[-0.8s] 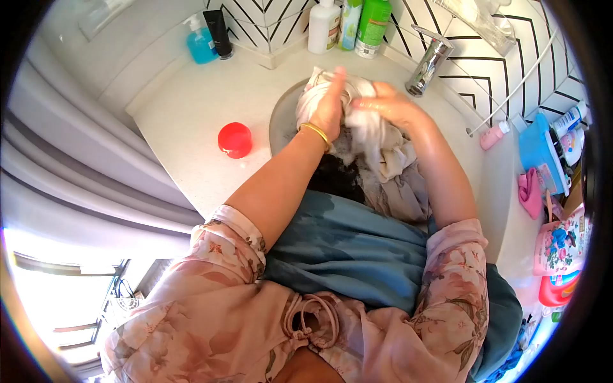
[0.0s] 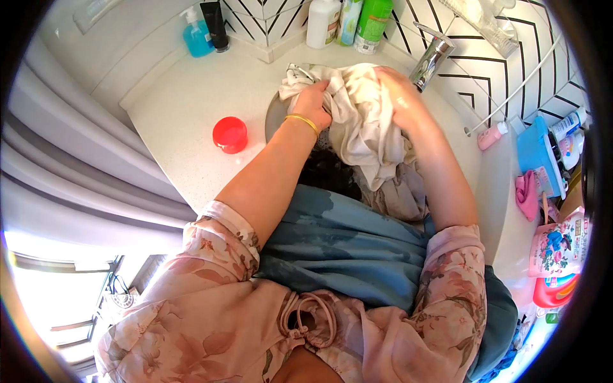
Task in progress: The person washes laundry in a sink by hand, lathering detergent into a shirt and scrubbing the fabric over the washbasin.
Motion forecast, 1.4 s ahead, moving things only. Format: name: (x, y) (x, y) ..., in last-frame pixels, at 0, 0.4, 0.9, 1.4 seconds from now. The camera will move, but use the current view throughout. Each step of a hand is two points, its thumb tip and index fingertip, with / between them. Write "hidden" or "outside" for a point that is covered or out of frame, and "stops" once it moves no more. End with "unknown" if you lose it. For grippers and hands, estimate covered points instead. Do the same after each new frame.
wet cream-white shirt: (358, 117) (358, 130) (344, 134) (345, 129)
left hand: (326, 78)/(338, 76) (348, 89)/(359, 90) (321, 86)/(330, 97) (329, 87)/(341, 86)
right hand: (371, 72)/(362, 73) (355, 81)/(355, 85) (342, 117)/(342, 114) (343, 82)/(347, 84)

